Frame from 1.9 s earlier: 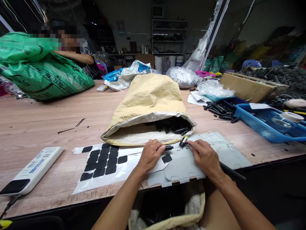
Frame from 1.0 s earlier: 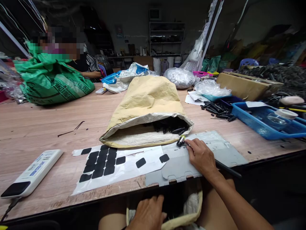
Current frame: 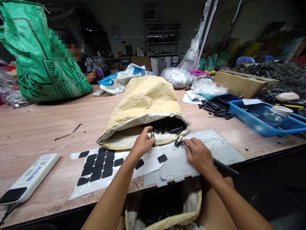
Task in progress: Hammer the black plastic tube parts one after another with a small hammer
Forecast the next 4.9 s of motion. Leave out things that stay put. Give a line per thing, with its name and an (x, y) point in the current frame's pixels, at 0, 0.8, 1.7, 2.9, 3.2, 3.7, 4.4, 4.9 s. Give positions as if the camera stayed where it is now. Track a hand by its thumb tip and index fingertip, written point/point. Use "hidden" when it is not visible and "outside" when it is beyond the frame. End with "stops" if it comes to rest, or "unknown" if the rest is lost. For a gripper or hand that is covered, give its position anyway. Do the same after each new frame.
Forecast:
small hammer with black handle: (180, 141) (180, 141) (172, 142) (167, 146) (182, 138) (183, 142) stops
black plastic tube: (153, 138) (160, 150) (160, 151) (159, 151) (162, 151) (163, 149) hidden hidden
left hand: (153, 138)/(153, 129) (157, 152)/(159, 149) (162, 153)/(161, 149) (161, 153)/(163, 150) (162, 151)/(163, 150) (160, 146)/(159, 153) (163, 221)/(167, 212) (153, 130)/(156, 127)
right hand: (187, 146)/(183, 141) (187, 146)/(183, 141) (177, 148)/(173, 142) (175, 152)/(169, 146) (188, 144)/(184, 138) (191, 147)/(186, 141) stops

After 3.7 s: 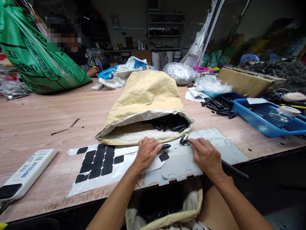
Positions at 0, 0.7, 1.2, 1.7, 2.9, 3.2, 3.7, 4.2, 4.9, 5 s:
small hammer with black handle: (185, 140) (185, 140) (185, 140) (185, 140) (170, 141) (172, 140) (182, 136) (184, 139) stops
black plastic tube: hidden hidden hidden (163, 142) (162, 149) (163, 149) (163, 148) (165, 147) (170, 201) hidden
left hand: (162, 144)/(161, 151) (164, 219)/(167, 210) (154, 128)/(157, 124) (161, 145)/(161, 142) (162, 152)/(163, 148) (162, 152)/(163, 148) (163, 150)/(163, 149) (162, 144)/(160, 153) (166, 206)/(168, 205) (164, 215)/(166, 206)
right hand: (194, 145)/(189, 139) (194, 145)/(189, 140) (194, 145)/(189, 139) (194, 145)/(189, 140) (177, 152)/(170, 143) (179, 150)/(172, 142) (191, 143)/(186, 136) (193, 144)/(188, 139) stops

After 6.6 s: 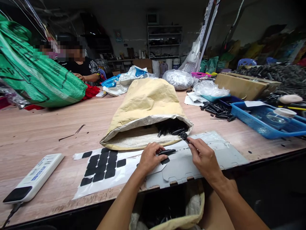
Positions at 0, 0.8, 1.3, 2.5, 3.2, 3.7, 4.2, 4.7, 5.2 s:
small hammer with black handle: (185, 137) (172, 140) (184, 137) (186, 141) (186, 141) (186, 141) (181, 140) (164, 148) (175, 141)
left hand: (166, 156)/(165, 152) (165, 156)/(163, 152) (161, 156)/(164, 150) (161, 205)/(164, 201) (161, 130)/(158, 132) (163, 152)/(161, 151) (162, 155)/(161, 152) stops
right hand: (190, 145)/(185, 138) (179, 151)/(172, 143) (193, 144)/(188, 138) (195, 147)/(191, 142) (195, 146)/(191, 141) (195, 147)/(190, 141) (188, 148)/(182, 141) (173, 153)/(166, 148) (182, 148)/(176, 142)

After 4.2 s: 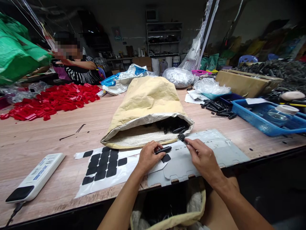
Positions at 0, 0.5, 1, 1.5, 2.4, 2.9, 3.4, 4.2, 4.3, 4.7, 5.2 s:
small hammer with black handle: (182, 138) (165, 147) (176, 140) (180, 141) (180, 142) (180, 141) (180, 141) (172, 144) (171, 143) (166, 148) (180, 137)
black plastic tube: (164, 150) (160, 151) (164, 150) (164, 149) (174, 181) hidden hidden hidden hidden hidden hidden
left hand: (163, 154)/(163, 150) (163, 154)/(162, 151) (163, 153)/(162, 151) (162, 148)/(163, 151) (174, 182)/(174, 182) (164, 133)/(169, 131) (166, 153)/(166, 150) stops
right hand: (189, 146)/(183, 140) (175, 152)/(167, 146) (183, 146)/(177, 140) (189, 146)/(184, 141) (189, 146)/(184, 141) (188, 145)/(184, 141) (189, 145)/(184, 141) (181, 151)/(174, 144) (180, 151)/(173, 144) (178, 155)/(168, 147) (188, 147)/(180, 139)

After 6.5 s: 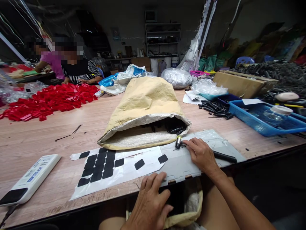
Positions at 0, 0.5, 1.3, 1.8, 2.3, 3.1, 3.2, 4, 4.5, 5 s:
small hammer with black handle: (179, 143) (179, 143) (179, 143) (176, 138) (164, 147) (181, 142) stops
left hand: (168, 204)/(170, 199) (152, 129)/(157, 130) (163, 154)/(163, 148) (164, 153)/(163, 150) (164, 153)/(163, 152) (163, 150)/(163, 150) (163, 150)/(163, 151) (162, 213)/(164, 204) (152, 123)/(151, 122) unknown
right hand: (190, 146)/(183, 141) (190, 146)/(183, 141) (190, 146)/(184, 141) (184, 147)/(179, 137) (176, 155)/(167, 147) (192, 145)/(186, 141) stops

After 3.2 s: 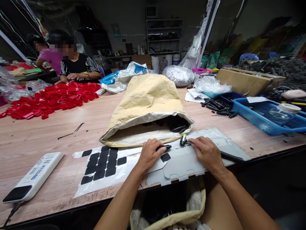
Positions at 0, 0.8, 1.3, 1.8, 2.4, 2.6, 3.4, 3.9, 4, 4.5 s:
small hammer with black handle: (184, 141) (184, 141) (183, 141) (184, 140) (184, 139) (176, 139) (175, 142) (183, 142) stops
left hand: (165, 148)/(166, 149) (165, 211)/(166, 202) (154, 122)/(153, 120) unknown
right hand: (194, 144)/(189, 140) (194, 144)/(189, 140) (194, 144)/(189, 140) (194, 144)/(189, 140) (194, 143)/(189, 138) (186, 146)/(179, 139) (186, 150)/(178, 142) (193, 145)/(188, 141) stops

